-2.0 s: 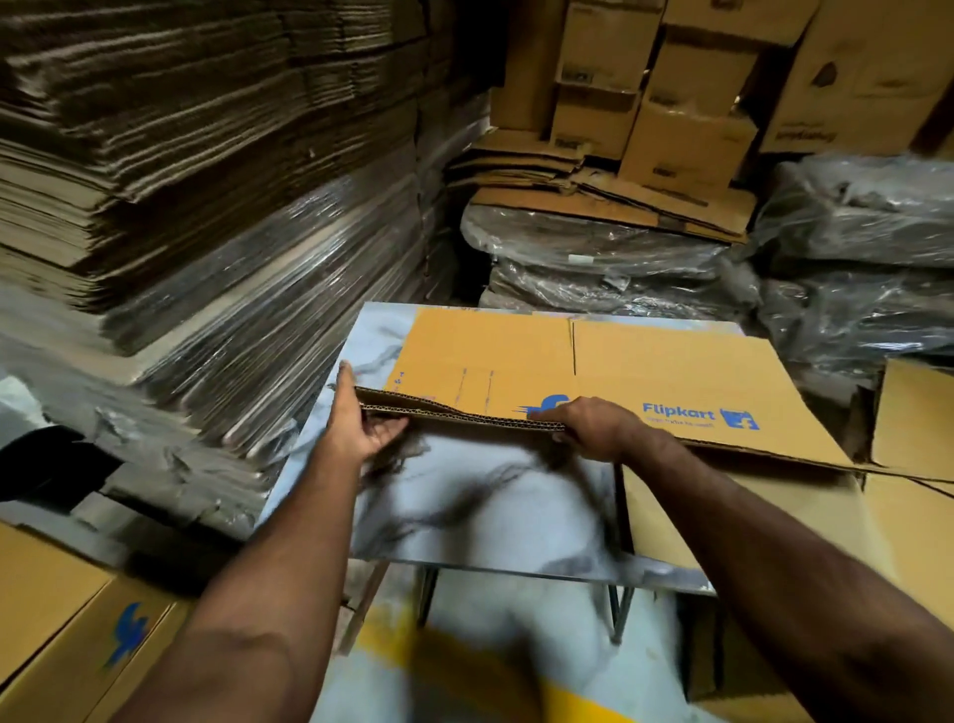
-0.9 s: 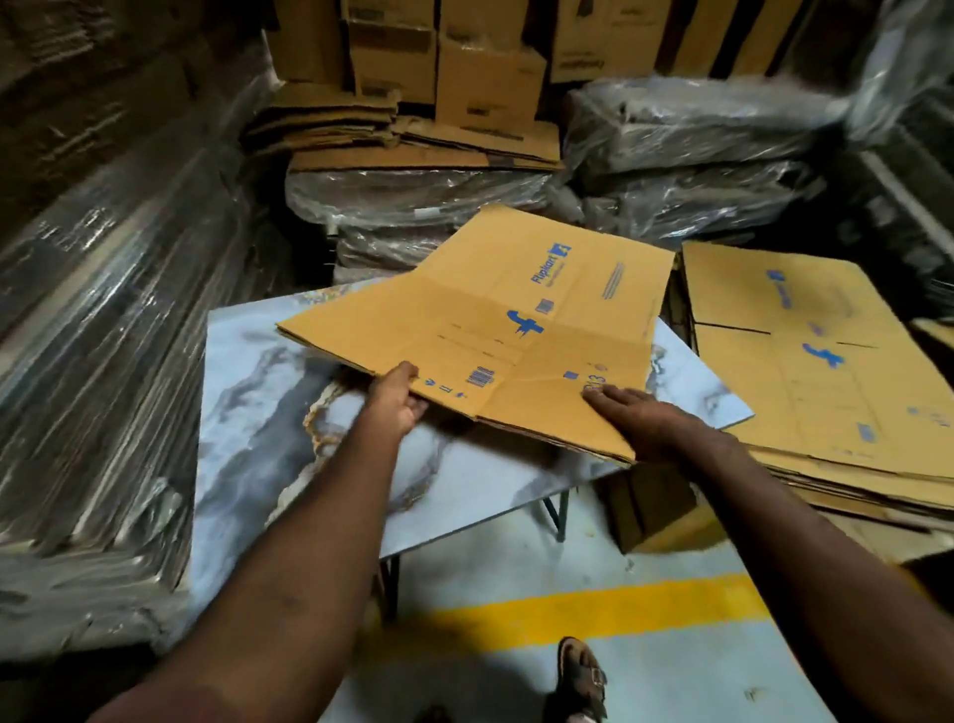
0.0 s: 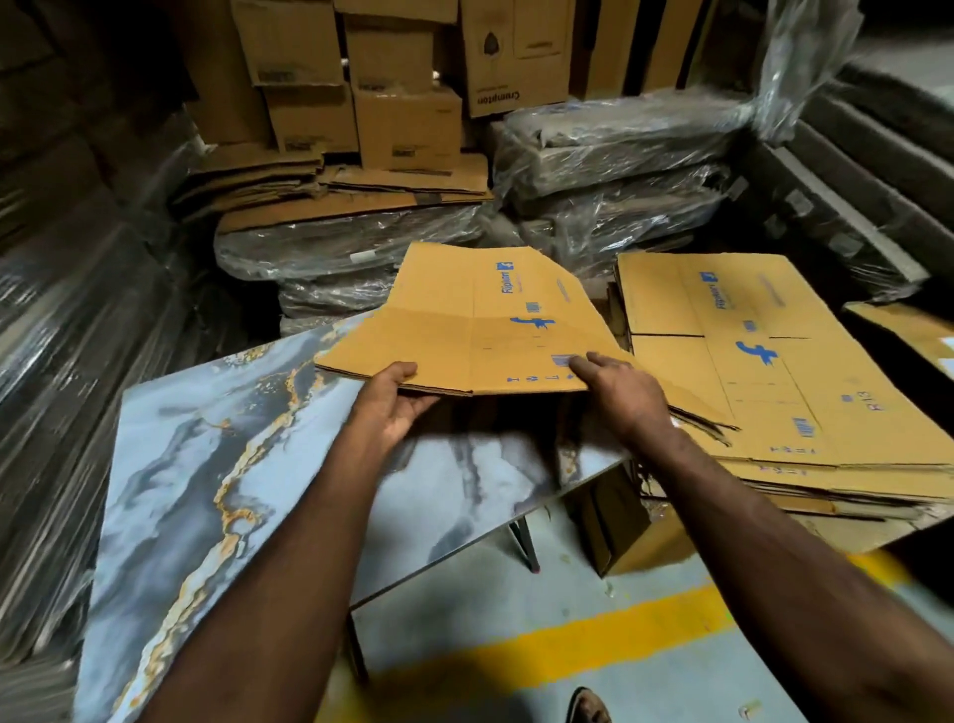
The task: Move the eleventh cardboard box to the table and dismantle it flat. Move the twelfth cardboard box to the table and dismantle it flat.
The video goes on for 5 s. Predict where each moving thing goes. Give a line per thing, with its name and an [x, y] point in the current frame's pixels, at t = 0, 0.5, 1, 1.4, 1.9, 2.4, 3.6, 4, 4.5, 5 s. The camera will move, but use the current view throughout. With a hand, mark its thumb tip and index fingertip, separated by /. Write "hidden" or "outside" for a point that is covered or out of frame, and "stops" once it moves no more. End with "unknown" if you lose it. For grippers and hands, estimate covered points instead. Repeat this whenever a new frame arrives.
flattened yellow Flipkart cardboard box: [507, 321] [558, 205] [727, 219] [751, 316] [769, 339] [734, 342] stops
left hand: [420, 370]/[419, 358] [536, 215]/[540, 204] [647, 247]/[639, 247] [681, 336]/[684, 333] [707, 395]/[712, 400] [589, 426]/[606, 416] outside outside outside outside
right hand: [600, 395]/[573, 356] [739, 238]/[717, 208] [835, 272]/[820, 244] [827, 379]/[795, 351] [838, 420]/[816, 392] [674, 398]/[648, 366] outside outside outside outside

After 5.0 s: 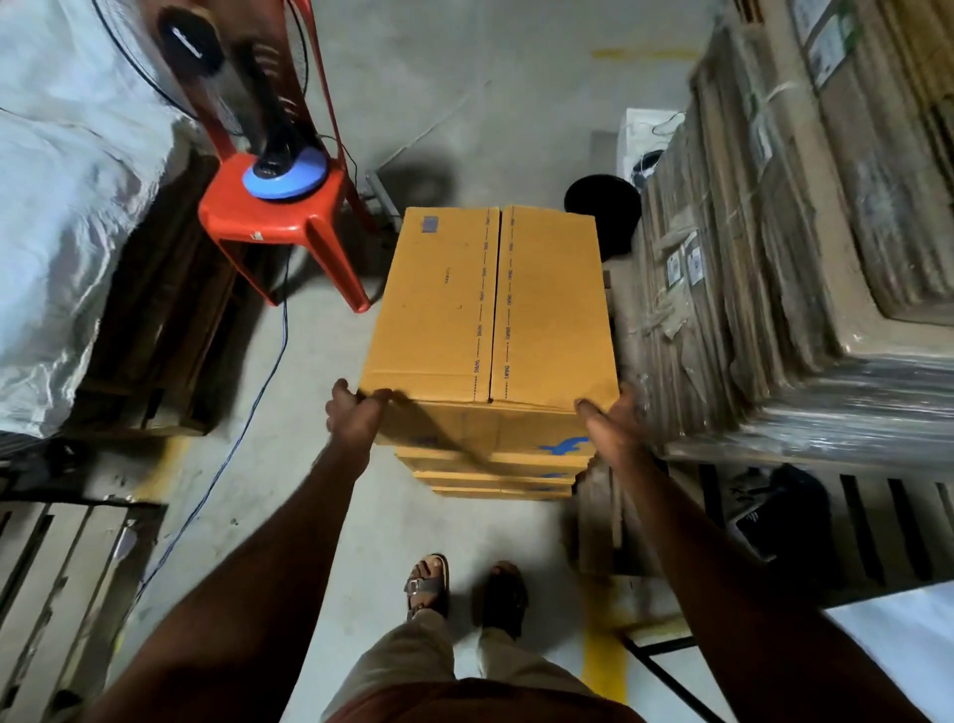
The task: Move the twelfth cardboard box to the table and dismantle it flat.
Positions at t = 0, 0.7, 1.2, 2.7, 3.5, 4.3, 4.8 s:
yellow Flipkart cardboard box: [492, 328] [493, 309] [619, 295] outside outside outside outside
left hand: [388, 393]/[346, 387] [296, 237]/[288, 259] [149, 304]/[194, 288] outside outside outside unknown
right hand: [577, 398]/[615, 390] [698, 280]/[706, 305] outside unknown

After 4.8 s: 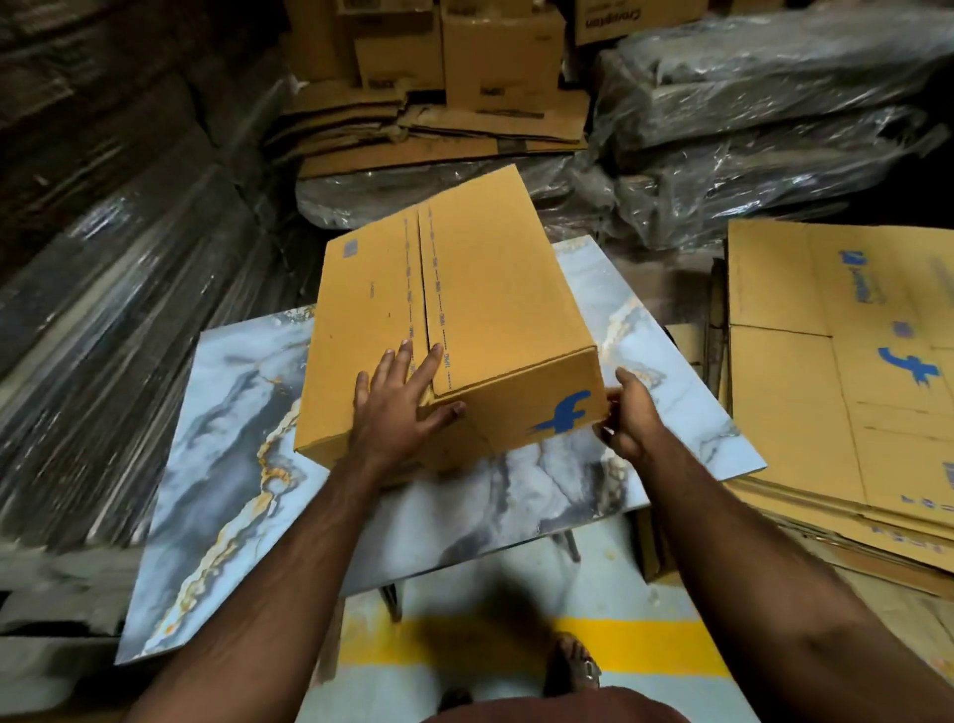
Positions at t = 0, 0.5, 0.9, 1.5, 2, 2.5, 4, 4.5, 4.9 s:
yellow Flipkart cardboard box: [444, 321] [348, 296] [335, 321] [390, 337] [381, 335] [388, 337] [385, 326] [386, 338] [361, 364]
left hand: [463, 399]/[435, 342] [297, 352]/[326, 341] [259, 409]/[325, 380] [370, 453]/[427, 447] [397, 395]/[399, 423] [415, 347]/[355, 334] [304, 260]/[278, 284] [326, 276]/[286, 283] [337, 307]/[338, 328]
right hand: [616, 370]/[596, 397] [409, 216]/[388, 226] [350, 287]/[340, 295] [412, 365]/[404, 369] [421, 338]/[412, 350] [389, 252]/[387, 254] [355, 266]/[366, 270] [322, 303]/[348, 298] [335, 412]/[361, 417]

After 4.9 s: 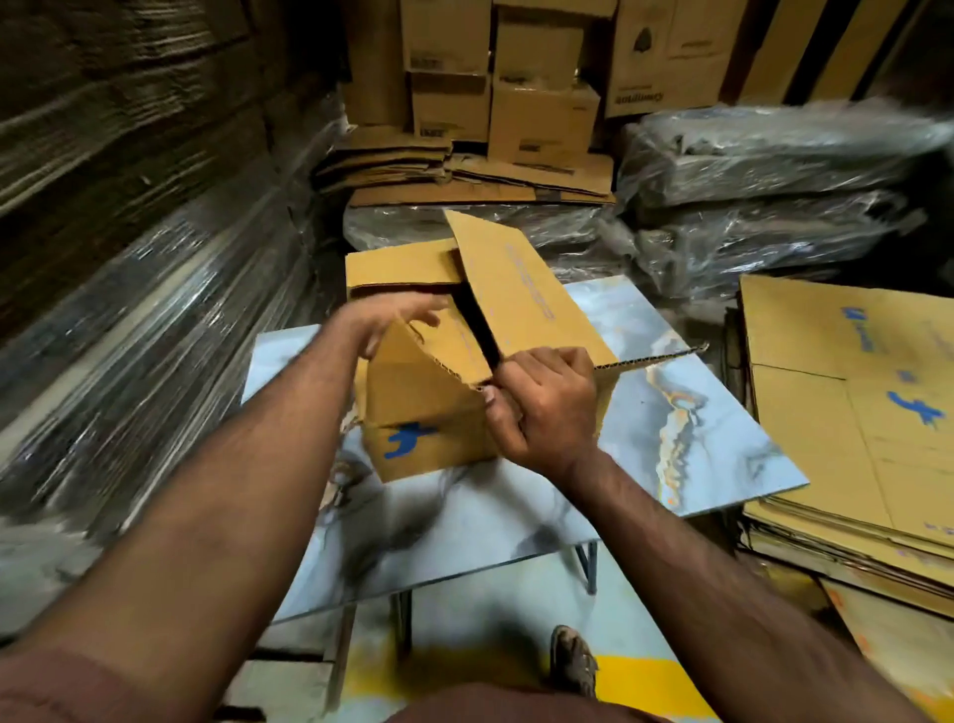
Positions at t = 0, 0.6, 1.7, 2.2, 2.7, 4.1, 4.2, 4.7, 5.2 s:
yellow Flipkart cardboard box: [484, 350] [472, 373] [481, 373] [490, 362] [509, 370] [484, 340] [486, 343] [496, 340] [577, 350]
left hand: [454, 303]/[438, 326] [450, 445]/[444, 389] [432, 386]/[415, 354] [442, 387]/[419, 361] [441, 381]/[423, 361] [378, 333]/[346, 309] [377, 332]/[346, 309] [385, 335]/[354, 320] [460, 352]/[435, 346]
right hand: [494, 378]/[507, 388] [498, 471]/[505, 456] [426, 348]/[432, 348] [482, 297]/[496, 250] [565, 349]/[581, 298] [416, 275]/[421, 247] [416, 279]/[419, 246] [461, 334]/[480, 323] [563, 331]/[538, 351]

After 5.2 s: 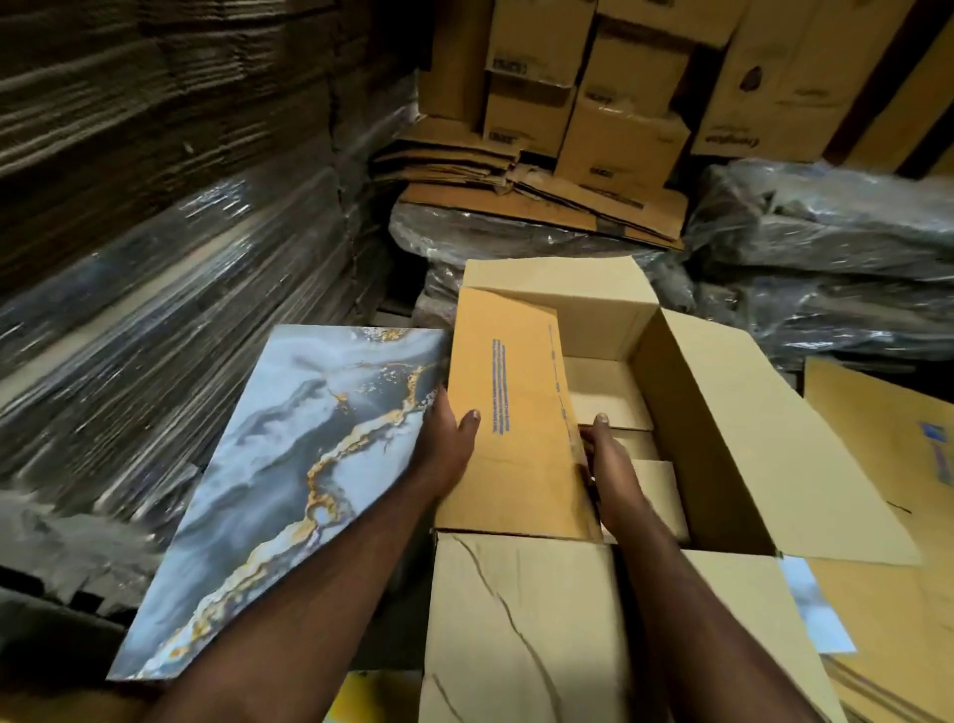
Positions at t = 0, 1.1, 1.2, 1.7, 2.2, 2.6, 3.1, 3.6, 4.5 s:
yellow Flipkart cardboard box: [611, 440] [564, 440] [563, 441] [576, 446] [588, 454] [602, 445] [675, 328] [743, 295] [738, 324]
left hand: [477, 410]/[452, 392] [441, 412]/[401, 413] [460, 411]/[408, 406] [462, 396]/[431, 421] [468, 411]/[453, 417] [479, 385]/[478, 390] [511, 290]/[507, 277] [539, 212]/[533, 195] [518, 265]/[519, 262]
right hand: [600, 416]/[565, 429] [526, 428]/[514, 444] [534, 431]/[526, 448] [525, 479]/[528, 482] [528, 481]/[535, 482] [528, 504]/[559, 462] [573, 402]/[612, 352] [577, 411]/[609, 420] [613, 303]/[628, 258]

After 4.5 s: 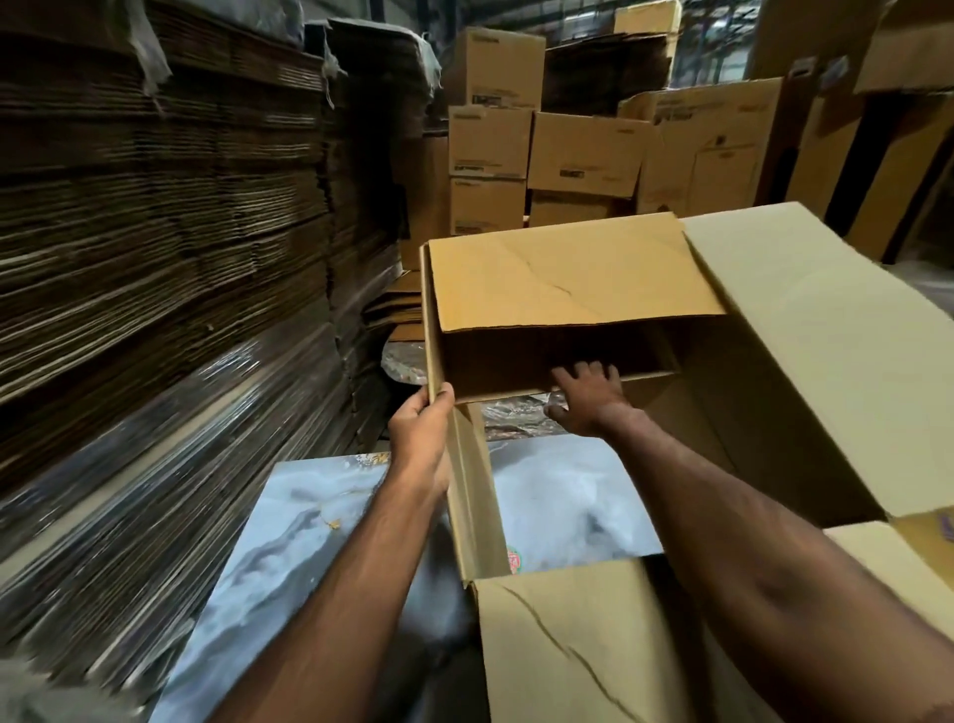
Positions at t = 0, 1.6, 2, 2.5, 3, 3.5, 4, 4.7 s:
yellow Flipkart cardboard box: [641, 410] [549, 485] [560, 536] [542, 538] [536, 585] [514, 579] [468, 540] [462, 534]
left hand: [452, 387]/[455, 384] [404, 470]/[405, 502] [395, 554]/[413, 597] [406, 590]/[408, 595] [348, 636]/[357, 645] [305, 639]/[306, 647] outside [346, 668]/[315, 663]
right hand: [548, 406]/[556, 368] [508, 408]/[492, 405] [529, 461]/[518, 460] [495, 527]/[517, 526] [439, 609]/[451, 589] [428, 703]/[423, 638] [434, 656]/[441, 619] outside/[392, 669]

